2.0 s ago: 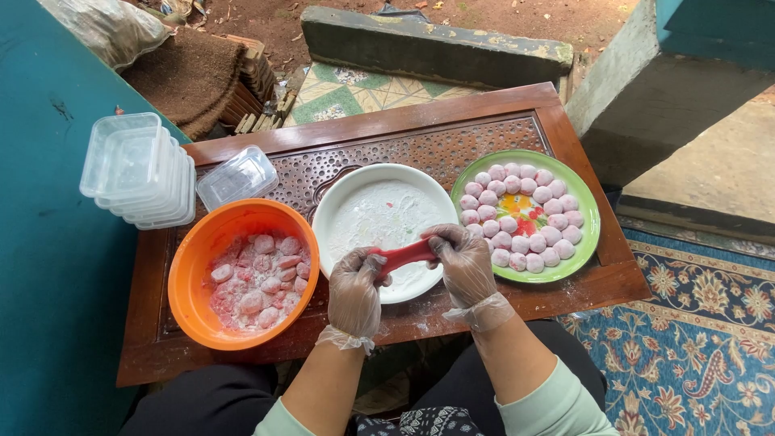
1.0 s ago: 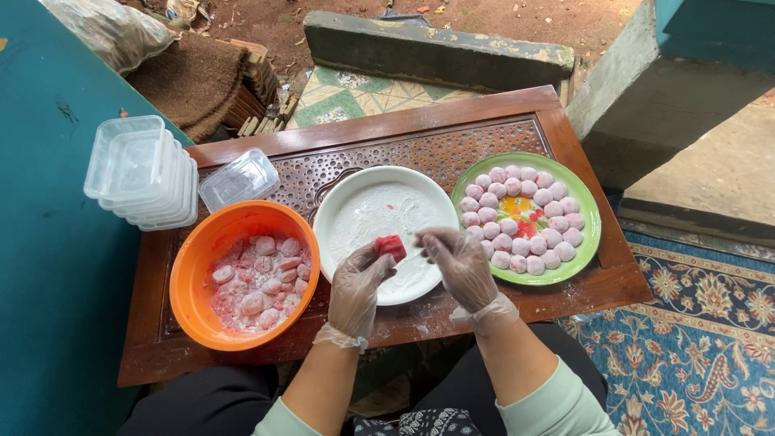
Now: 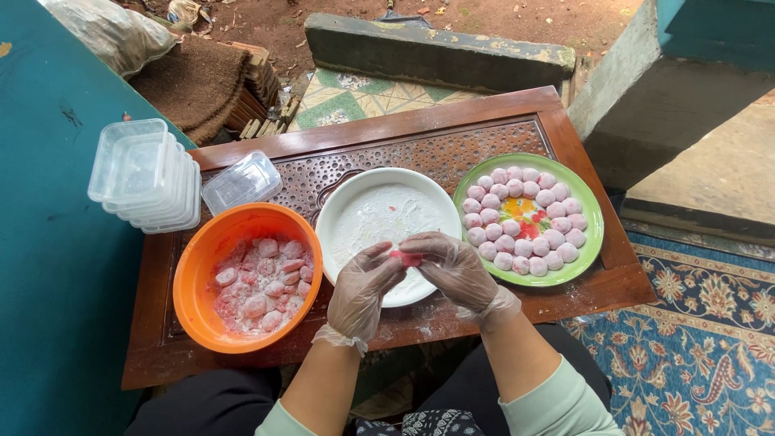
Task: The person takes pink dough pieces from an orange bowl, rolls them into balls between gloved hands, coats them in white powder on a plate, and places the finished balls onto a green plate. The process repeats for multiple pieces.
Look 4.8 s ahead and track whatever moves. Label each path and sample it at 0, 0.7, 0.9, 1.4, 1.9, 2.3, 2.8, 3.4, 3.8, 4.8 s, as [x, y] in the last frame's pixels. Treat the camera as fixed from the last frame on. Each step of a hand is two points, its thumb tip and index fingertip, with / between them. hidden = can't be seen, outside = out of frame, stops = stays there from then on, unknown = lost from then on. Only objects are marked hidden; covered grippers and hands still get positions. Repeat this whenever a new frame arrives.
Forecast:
pink dough piece: [406, 257] [403, 255] [400, 252] [410, 276] [425, 257] [409, 265] [408, 264] [414, 269] [402, 265] [399, 272]
left hand: [402, 259]/[391, 243] [403, 261]/[397, 248] [404, 255]/[398, 243] [412, 268]/[410, 256] [421, 274]/[415, 254] [408, 265]/[405, 258] [405, 262]/[403, 258] [402, 266]/[393, 266] [401, 261]/[398, 263] [400, 264]/[385, 266]
right hand: [409, 259]/[399, 246] [406, 265]/[412, 247] [405, 263]/[410, 247] [402, 291]/[400, 256] [410, 264]/[414, 244] [401, 286]/[398, 253] [396, 278]/[401, 250] [395, 275]/[400, 255] [397, 292]/[392, 253] [384, 289]/[395, 265]

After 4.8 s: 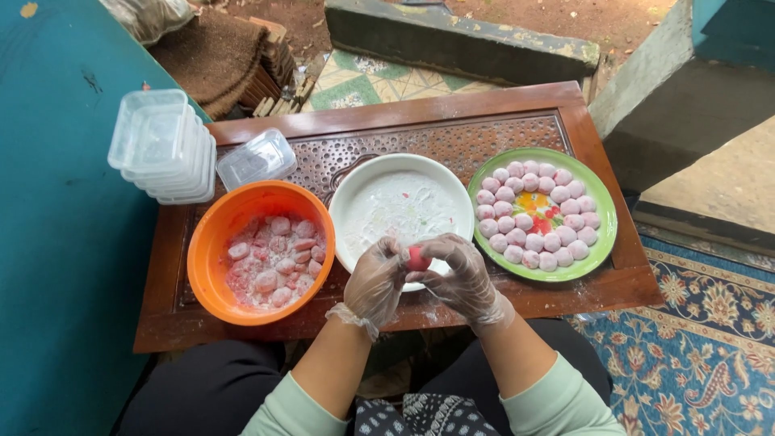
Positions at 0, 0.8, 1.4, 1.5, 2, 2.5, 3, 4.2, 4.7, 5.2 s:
pink dough piece: [417, 258] [419, 256] [402, 259] [401, 261] [395, 267] [390, 275] hidden hidden hidden hidden
left hand: [417, 251]/[402, 251] [415, 237]/[410, 240] [400, 221]/[394, 193] [401, 220]/[399, 192] [368, 222]/[398, 205] [351, 225]/[409, 212] [354, 329]/[343, 247] [374, 298]/[375, 212] [312, 262]/[350, 193] [375, 322]/[370, 235]
right hand: [403, 274]/[415, 250] [406, 268]/[416, 240] [449, 228]/[433, 177] [400, 225]/[407, 191] [343, 322]/[326, 239] [393, 269]/[377, 204] [361, 350]/[341, 255] [396, 298]/[391, 213] [366, 332]/[344, 240] [381, 314]/[373, 229]

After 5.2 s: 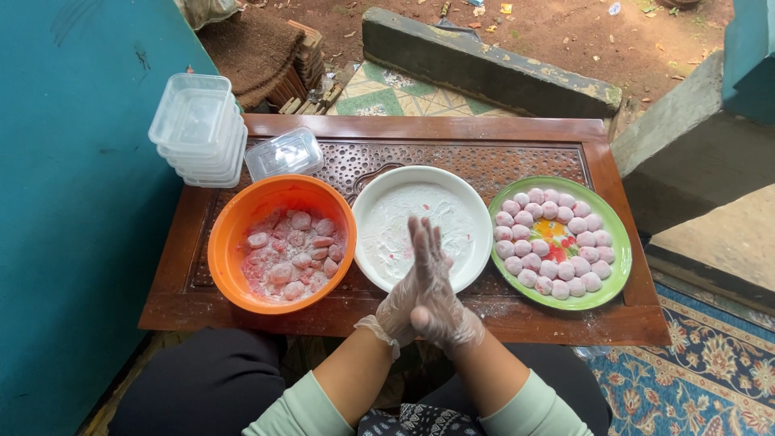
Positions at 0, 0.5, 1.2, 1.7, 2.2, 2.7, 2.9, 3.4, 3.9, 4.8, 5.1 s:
pink dough piece: hidden hidden hidden hidden [418, 267] [418, 257] [418, 253] [418, 245] [428, 246] [441, 235] [437, 237]
left hand: [411, 316]/[413, 231] [398, 306]/[388, 238] [403, 230]/[442, 224] [382, 211]/[426, 207] [392, 221]/[444, 212] [422, 238]/[424, 198] [456, 236]/[462, 209] [404, 216]/[429, 214] [429, 248]/[413, 232] [401, 299]/[394, 264] [402, 282]/[397, 251]
right hand: [414, 310]/[413, 228] [406, 298]/[403, 224] [425, 275]/[422, 194] [373, 373]/[347, 273] [409, 291]/[407, 210] [389, 330]/[373, 242] [438, 239]/[446, 186] [412, 253]/[408, 229] [424, 253]/[423, 232] [444, 241]/[451, 240] [428, 258]/[418, 237]

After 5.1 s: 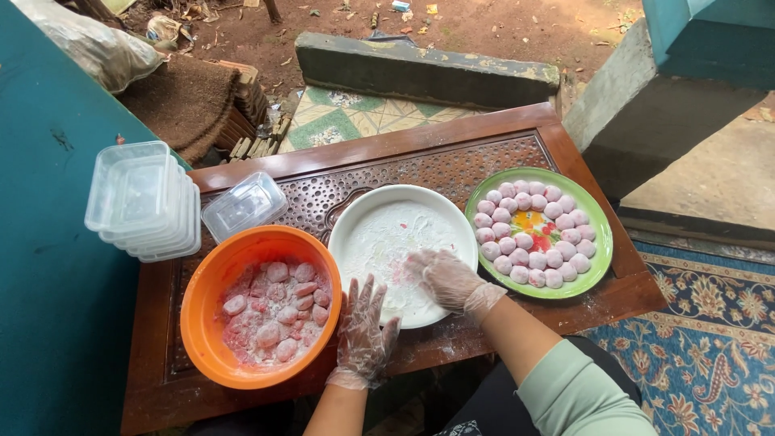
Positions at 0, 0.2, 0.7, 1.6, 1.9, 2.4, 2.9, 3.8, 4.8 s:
pink dough piece: [420, 257] [418, 259] [412, 262] [415, 263] [415, 263] [417, 257] [419, 261] [404, 257] hidden
left hand: [397, 316]/[384, 284] [396, 307]/[384, 276] [387, 307]/[374, 277] [384, 305]/[372, 278] stops
right hand: [416, 281]/[401, 262] [408, 270]/[398, 256] [411, 265]/[405, 255] [415, 275]/[404, 259] [417, 260]/[421, 250] [416, 255]/[417, 249] [418, 264]/[423, 260] [405, 266]/[398, 256] [403, 275]/[408, 267]

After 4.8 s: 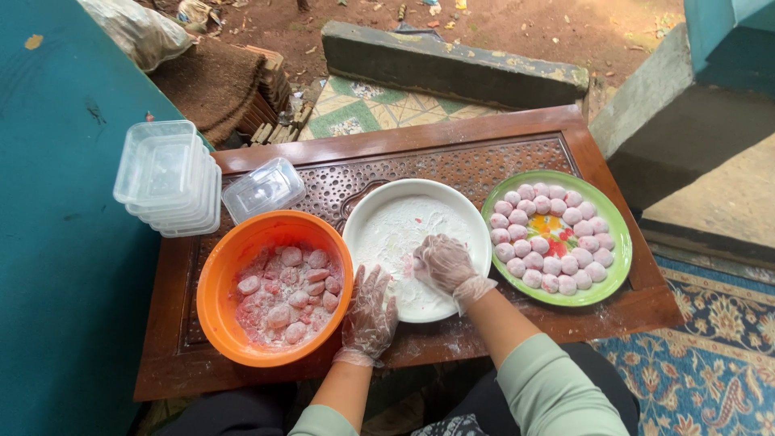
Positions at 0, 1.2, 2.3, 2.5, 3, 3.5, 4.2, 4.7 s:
pink dough piece: hidden hidden [451, 247] [446, 248] [434, 256] [433, 274] [435, 275] [432, 268]
left hand: [390, 299]/[385, 273] [394, 295]/[392, 273] [395, 296]/[394, 273] [396, 296]/[394, 273] [397, 292]/[394, 278] [443, 284]/[432, 263] [446, 279]/[433, 263] [423, 262]/[429, 271]
right hand: [416, 269]/[421, 262] [449, 240]/[434, 237] [442, 252]/[441, 239] [452, 240]/[437, 238] [438, 247]/[432, 249] [433, 258]/[429, 257] [441, 260]/[441, 258] [429, 273]/[427, 257]

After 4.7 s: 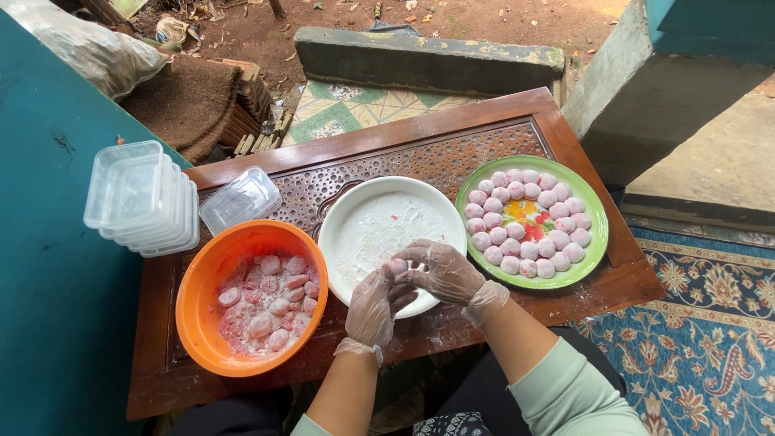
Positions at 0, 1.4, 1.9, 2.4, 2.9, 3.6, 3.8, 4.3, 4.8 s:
pink dough piece: [397, 266] [401, 267] [457, 248] [507, 231] [551, 215] [543, 216] [539, 218] [525, 225] hidden
left hand: [389, 262]/[397, 270] [411, 269]/[402, 254] [402, 261]/[413, 258] [450, 267]/[456, 261] [398, 279]/[399, 266] [404, 275]/[409, 266] [404, 275]/[408, 266] [408, 276]/[415, 263] [389, 272]/[394, 259]
right hand: [392, 272]/[392, 256] [395, 278]/[393, 255] [409, 281]/[400, 251] [452, 269]/[447, 260] [551, 217]/[545, 210] [546, 224]/[535, 226] [542, 225]/[535, 226] [529, 227]/[526, 228] [499, 244]/[500, 238]

